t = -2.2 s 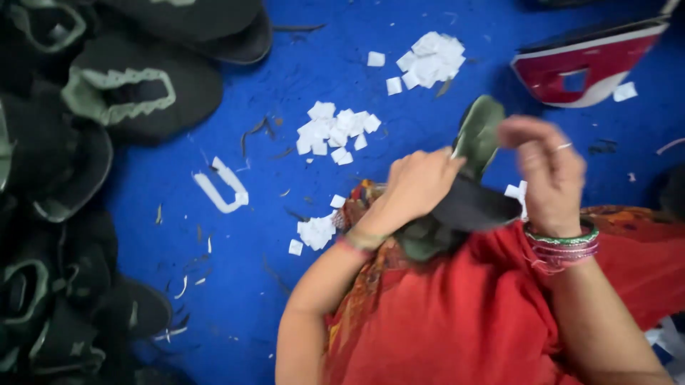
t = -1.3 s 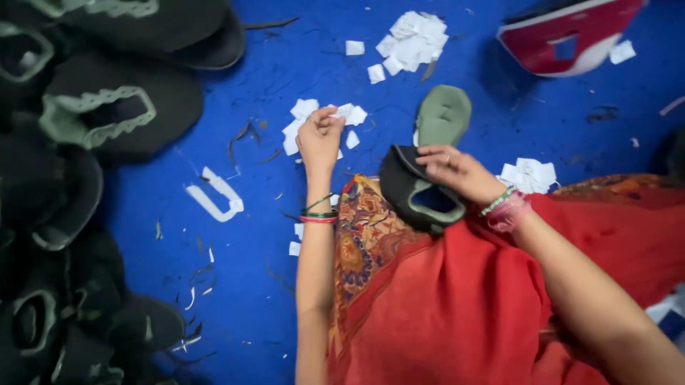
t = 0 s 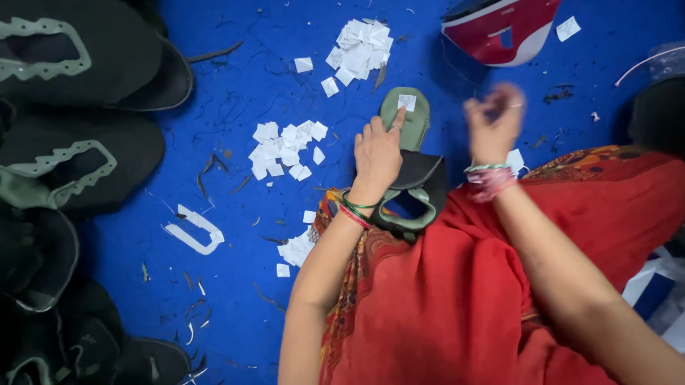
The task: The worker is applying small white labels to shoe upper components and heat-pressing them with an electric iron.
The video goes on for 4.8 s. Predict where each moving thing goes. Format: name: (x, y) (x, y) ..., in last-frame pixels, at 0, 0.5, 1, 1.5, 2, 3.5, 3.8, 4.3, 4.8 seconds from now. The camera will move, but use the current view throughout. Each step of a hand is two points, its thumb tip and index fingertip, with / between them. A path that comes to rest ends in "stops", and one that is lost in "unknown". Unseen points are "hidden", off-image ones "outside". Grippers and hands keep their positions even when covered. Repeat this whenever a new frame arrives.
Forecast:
red and white electric iron: (503, 29) (450, 87) (461, 80) (470, 92) (456, 90) (516, 40) stops
black and green shoe upper: (409, 171) (409, 175) (403, 170) (407, 171) (410, 169) (407, 179) (397, 112) (369, 112) (245, 152)
small white label: (407, 103) (407, 103) hidden hidden hidden (408, 116) (402, 32) (354, 59) (206, 93)
left hand: (390, 146)/(402, 109) (391, 141)/(403, 108) (441, 202)/(427, 157) (442, 200)/(429, 155) (440, 187)/(421, 148) (401, 170)/(404, 148) (378, 198)/(418, 166) (337, 158)/(331, 129) (235, 216)/(230, 208)
right hand: (462, 105)/(494, 83) (426, 101)/(454, 53) (420, 114)/(439, 78) (430, 127)/(444, 95) (413, 111)/(430, 78) (421, 134)/(414, 113) (469, 79)/(450, 52) (413, 102)/(402, 71) (401, 113)/(386, 97)

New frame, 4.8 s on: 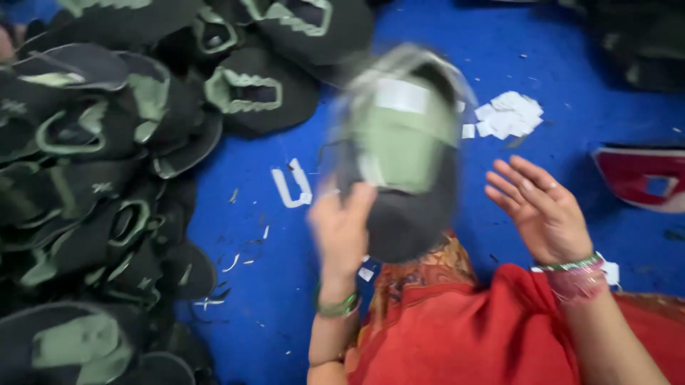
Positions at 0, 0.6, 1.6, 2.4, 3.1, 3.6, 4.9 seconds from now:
black and green shoe upper: (347, 75) (347, 75) (542, 172) (536, 198) (497, 214) (498, 215) (484, 210)
left hand: (364, 191)/(359, 184) (319, 53)/(319, 57) (513, 199)/(511, 175) (527, 209)/(535, 191) (489, 187)/(484, 171) (487, 186)/(488, 156) (417, 160)/(414, 151)
right hand: (524, 183)/(516, 165) (519, 210)/(507, 206) (604, 178)/(559, 157) (606, 181)/(566, 175) (496, 256)/(489, 242) (476, 250)/(477, 223) (479, 230)/(473, 216)

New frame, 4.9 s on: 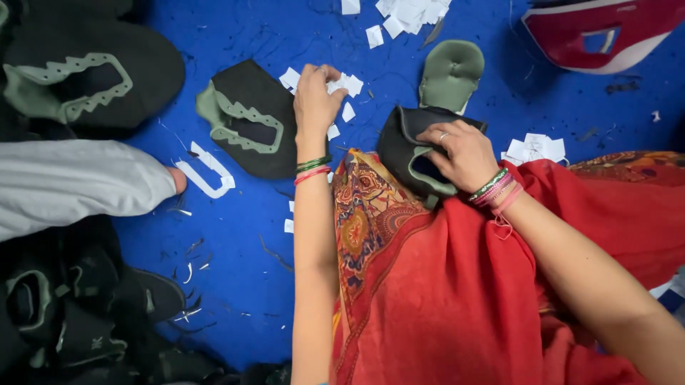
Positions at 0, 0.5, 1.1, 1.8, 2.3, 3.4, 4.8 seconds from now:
red and white electric iron: (599, 34) (599, 34) (599, 34) (599, 34) (607, 12) (556, 81) outside
black and green shoe upper: (430, 134) (435, 137) (439, 136) (445, 140) (450, 133) (442, 147) (451, 149)
small white label: (335, 86) (319, 81) (465, 62) (463, 56) (462, 54) hidden (482, 77)
left hand: (343, 89)/(336, 78) (335, 77)/(328, 76) (460, 58)/(461, 49) (437, 98)/(455, 61) (436, 89)/(455, 55) (467, 132)/(464, 114) (493, 169)/(470, 134)
right hand: (433, 154)/(422, 139) (442, 140)/(435, 133) (442, 137)/(481, 78) (445, 139)/(473, 65) (605, 35)/(631, 20) (495, 100)/(527, 81) outside

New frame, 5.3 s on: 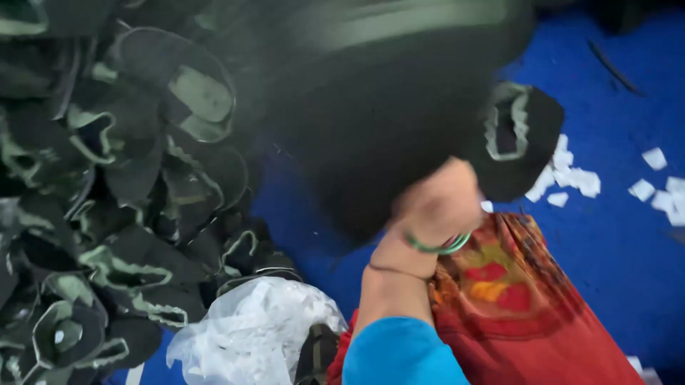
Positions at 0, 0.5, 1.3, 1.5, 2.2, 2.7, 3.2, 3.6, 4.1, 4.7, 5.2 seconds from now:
black and green shoe upper: (516, 139) (490, 151) (615, 214) (645, 240) outside (606, 300) (564, 283) (543, 292) (554, 303) stops
small white label: hidden hidden hidden hidden hidden hidden (534, 181) (583, 208) (638, 290) (635, 283) (629, 282)
left hand: (507, 176)/(493, 134) (529, 143)/(516, 98) (582, 121)/(596, 98) (621, 188)/(641, 167) (661, 303)/outside (638, 285)/(628, 271) (533, 186)/(541, 173) (584, 204)/(590, 204) (644, 287)/(648, 285) (582, 274)/(630, 279) (582, 274)/(622, 277)

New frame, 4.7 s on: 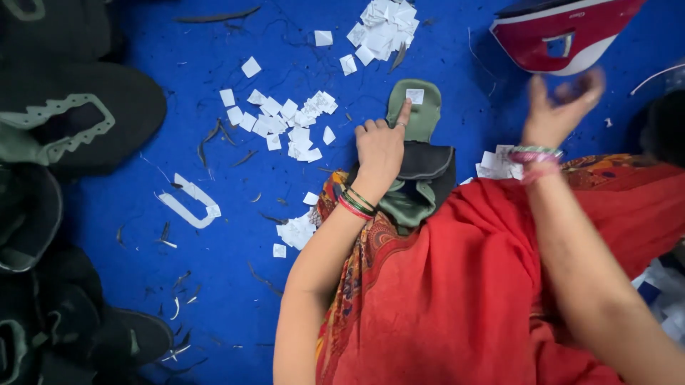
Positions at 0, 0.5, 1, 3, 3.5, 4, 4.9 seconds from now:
red and white electric iron: (565, 35) (463, 85) (470, 98) hidden (528, 46) stops
black and green shoe upper: (77, 120) (77, 120) (77, 120) (77, 120) (77, 120) (67, 120) (392, 80)
pile of small white labels: (287, 120) (287, 120) (287, 120) (273, 113) (250, 112) (251, 121) (251, 121)
left hand: (391, 133)/(409, 99) (392, 132)/(406, 100) (424, 153)/(413, 120) (313, 49)/(265, 49) (278, 113)/(264, 98) (92, 153)/(34, 133) (307, 85)/(309, 61)
right hand: (528, 79)/(574, 65) (435, 104)/(458, 74) (440, 116)/(465, 86) unknown

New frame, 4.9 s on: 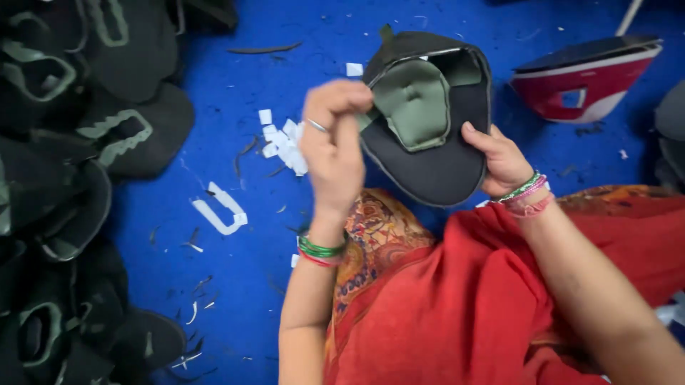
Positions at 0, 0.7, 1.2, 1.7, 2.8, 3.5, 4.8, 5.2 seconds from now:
red and white electric iron: (580, 80) (580, 80) (580, 80) (580, 80) (580, 80) (580, 80) (495, 118) (499, 124)
black and green shoe upper: (426, 115) (440, 133) (431, 167) (409, 165) (433, 187) stops
small white label: hidden hidden hidden (312, 183) (446, 132) (441, 132) (440, 127) hidden
left hand: (355, 114)/(361, 94) (425, 172)/(424, 134) (427, 133)/(414, 129) (308, 184)/(306, 178) (441, 127)/(442, 125) (428, 169)/(436, 134) (441, 165)/(434, 139) (455, 188)/(441, 150)
right hand: (461, 127)/(445, 114) (487, 140)/(455, 138) (452, 189)/(439, 164) (423, 177)/(397, 158) (437, 186)/(445, 137) (436, 187)/(447, 134) (460, 136)/(486, 120) (465, 147)/(489, 129)

